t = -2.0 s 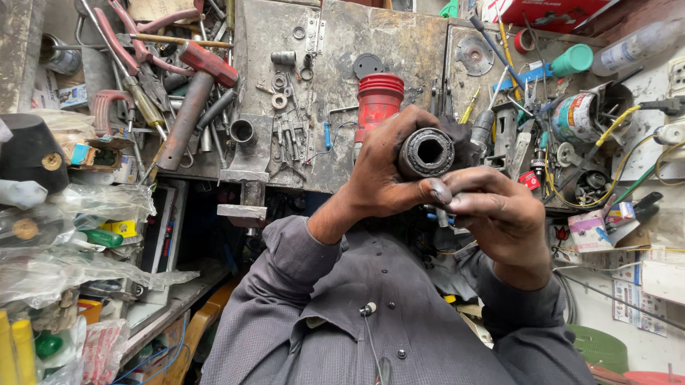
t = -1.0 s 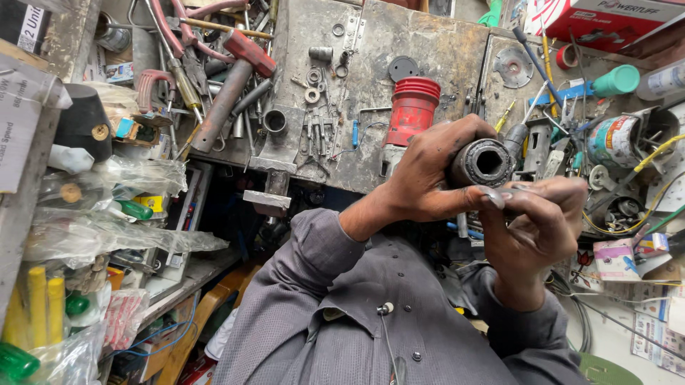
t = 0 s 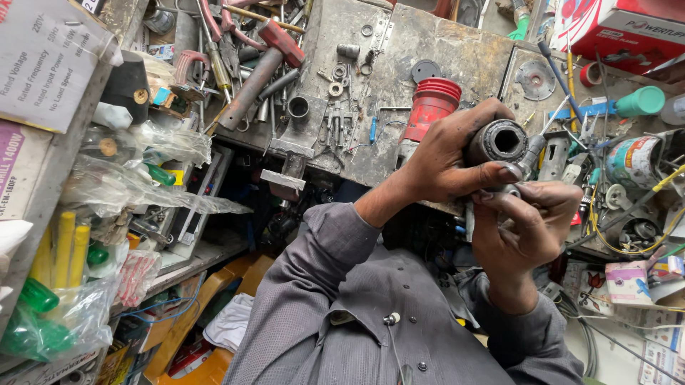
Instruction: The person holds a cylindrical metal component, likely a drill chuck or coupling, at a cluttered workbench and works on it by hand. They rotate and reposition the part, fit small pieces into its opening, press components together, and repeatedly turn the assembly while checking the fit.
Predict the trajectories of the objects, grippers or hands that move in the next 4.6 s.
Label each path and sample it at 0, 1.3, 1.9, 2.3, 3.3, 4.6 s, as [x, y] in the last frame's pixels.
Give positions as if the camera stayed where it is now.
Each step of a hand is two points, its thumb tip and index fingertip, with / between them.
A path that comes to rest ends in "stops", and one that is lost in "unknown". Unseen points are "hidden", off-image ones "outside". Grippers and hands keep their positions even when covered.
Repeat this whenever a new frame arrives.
yellow power hammer with cylindrical metal chuck: [498, 144] [348, 102] [265, 124] [292, 159] [317, 144] [302, 142]
dark socket wrench with metal tip: [510, 194] [367, 172] [279, 164] [315, 189] [316, 175] [307, 174]
left hand: [511, 175]/[504, 129] [347, 131]/[363, 89] [263, 145]/[280, 115] [294, 177]/[311, 149] [315, 162]/[327, 138] [303, 159]/[314, 133]
right hand: [476, 192]/[491, 198] [359, 148]/[373, 145] [276, 159]/[280, 151] [306, 180]/[312, 179] [312, 177]/[322, 169] [303, 162]/[309, 160]

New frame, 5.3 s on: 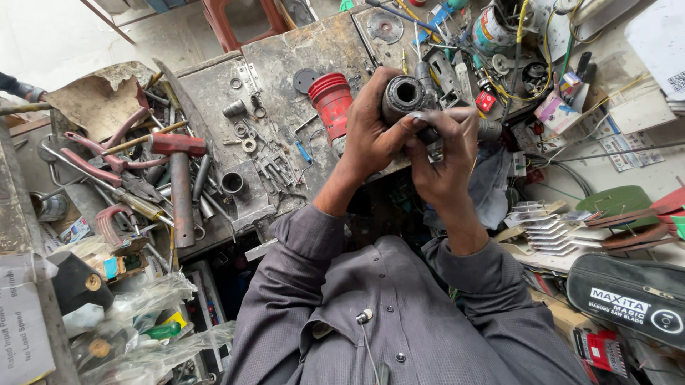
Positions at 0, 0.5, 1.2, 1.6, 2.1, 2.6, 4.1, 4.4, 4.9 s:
yellow power hammer with cylindrical metal chuck: [402, 97] [412, 92] [415, 87] [421, 84] [417, 78] [416, 73] [418, 57] stops
dark socket wrench with metal tip: [429, 135] [443, 135] [436, 129] [444, 131] [451, 121] [445, 113] [441, 107] stops
left hand: [429, 114]/[410, 76] [440, 107]/[416, 64] [446, 101]/[422, 64] [448, 99]/[423, 61] [445, 93]/[424, 58] [444, 87]/[422, 52] [447, 68]/[423, 31] stops
right hand: [408, 137]/[428, 113] [418, 122]/[440, 113] [428, 133]/[437, 110] [421, 126]/[437, 111] [426, 121]/[448, 105] [429, 115]/[448, 94] [442, 116]/[445, 88] [429, 104]/[452, 85] [438, 114]/[454, 78]

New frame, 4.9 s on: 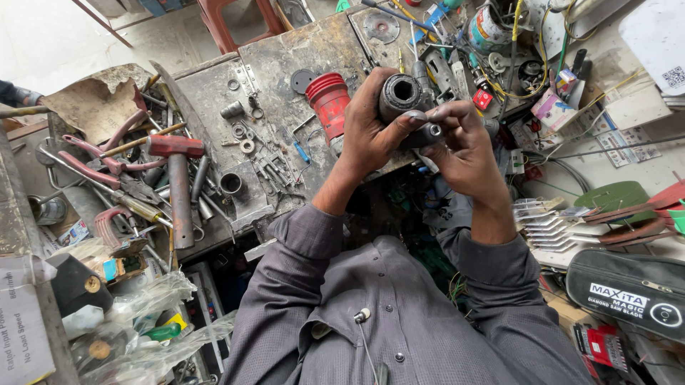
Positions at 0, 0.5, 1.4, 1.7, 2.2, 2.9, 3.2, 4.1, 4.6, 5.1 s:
yellow power hammer with cylindrical metal chuck: [399, 96] [399, 94] [404, 97] [400, 93] [405, 85] [402, 87] [396, 85] [396, 79] [390, 73] [390, 63]
dark socket wrench with metal tip: [424, 135] [430, 124] [434, 132] [429, 132] [434, 124] [440, 121] [425, 124] [423, 121] [428, 110] [415, 114]
left hand: [428, 109]/[406, 74] [427, 109]/[405, 71] [432, 114]/[410, 77] [428, 106]/[408, 70] [433, 101]/[411, 60] [433, 102]/[410, 63] [426, 99]/[404, 58] [429, 90]/[405, 50] [426, 84]/[402, 43] [420, 76]/[400, 38]
right hand: [420, 145]/[434, 111] [424, 137]/[439, 110] [409, 132]/[435, 111] [416, 139]/[421, 109] [402, 124]/[432, 98] [414, 120]/[433, 103] [424, 124]/[432, 99] [404, 122]/[415, 101] [402, 111]/[422, 93] [408, 121]/[418, 97]

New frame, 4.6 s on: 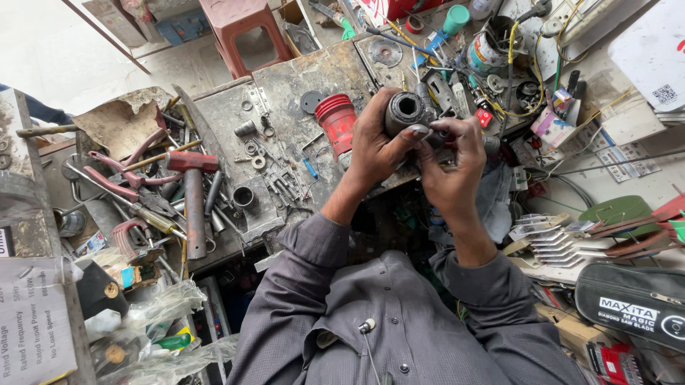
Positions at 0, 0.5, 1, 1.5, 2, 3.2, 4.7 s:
right hand: [413, 140]/[430, 126] [418, 150]/[427, 130] [424, 148]/[433, 122] [421, 147]/[431, 123] [422, 147]/[426, 118] [419, 140]/[439, 114] [419, 155]/[427, 132]

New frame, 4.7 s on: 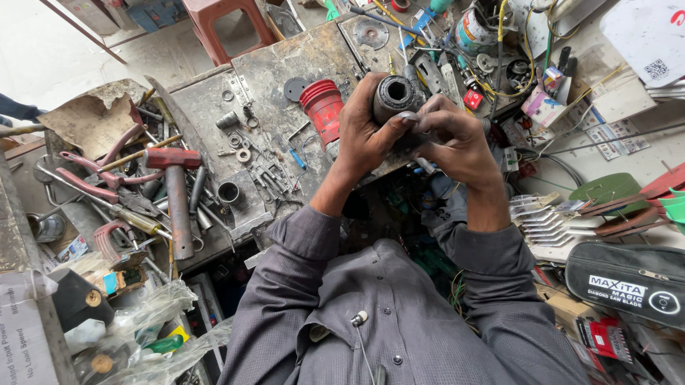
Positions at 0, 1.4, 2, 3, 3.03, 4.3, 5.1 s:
yellow power hammer with cylindrical metal chuck: [393, 97] [389, 92] [390, 92] [397, 95] [397, 94] [384, 96] [369, 98]
dark socket wrench with metal tip: [414, 139] [412, 131] [424, 123] [424, 133] [428, 131] [343, 50] [321, 85]
left hand: [424, 107]/[401, 70] [415, 102]/[395, 67] [416, 103]/[395, 67] [427, 105]/[406, 68] [428, 104]/[406, 68] [345, 67]/outside [337, 95]/[314, 44]
right hand: [405, 146]/[411, 123] [407, 140]/[420, 107] [401, 122]/[417, 100] [408, 139]/[423, 105] [415, 135]/[431, 101] [420, 78]/[398, 23] [399, 87]/[371, 58]

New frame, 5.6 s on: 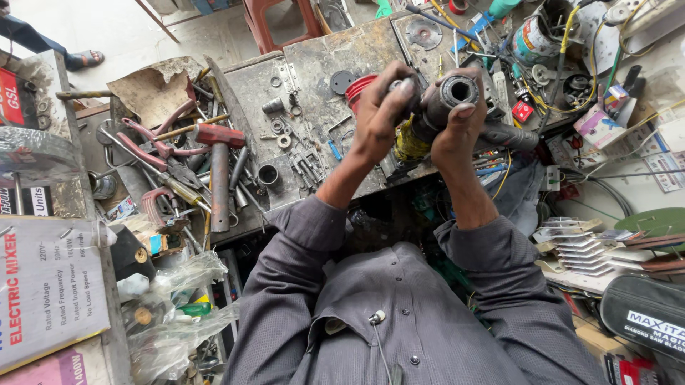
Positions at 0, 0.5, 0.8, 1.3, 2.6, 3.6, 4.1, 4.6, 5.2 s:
yellow power hammer with cylindrical metal chuck: [440, 108] [463, 96] [459, 99] [458, 97] [463, 102] [463, 100] [463, 90] [470, 92] [447, 98]
dark socket wrench with metal tip: [405, 94] [405, 83] [416, 90] [410, 84] [401, 89] [415, 77] [405, 56] [433, 59] [411, 67]
left hand: [415, 76]/[421, 80] [422, 49]/[422, 58] [444, 35]/[418, 85] [430, 22]/[426, 70] [412, 48]/[420, 63] [458, 45]/[433, 76] [453, 11]/[432, 60] [460, 28]/[462, 51] [478, 19]/[452, 65]
right hand: [474, 99]/[444, 67] [487, 90]/[455, 52] [480, 100]/[450, 65] [480, 109]/[450, 76] [497, 96]/[454, 57] [495, 98]/[454, 65] [495, 98]/[455, 72] [501, 102]/[461, 72] [489, 94]/[449, 59]

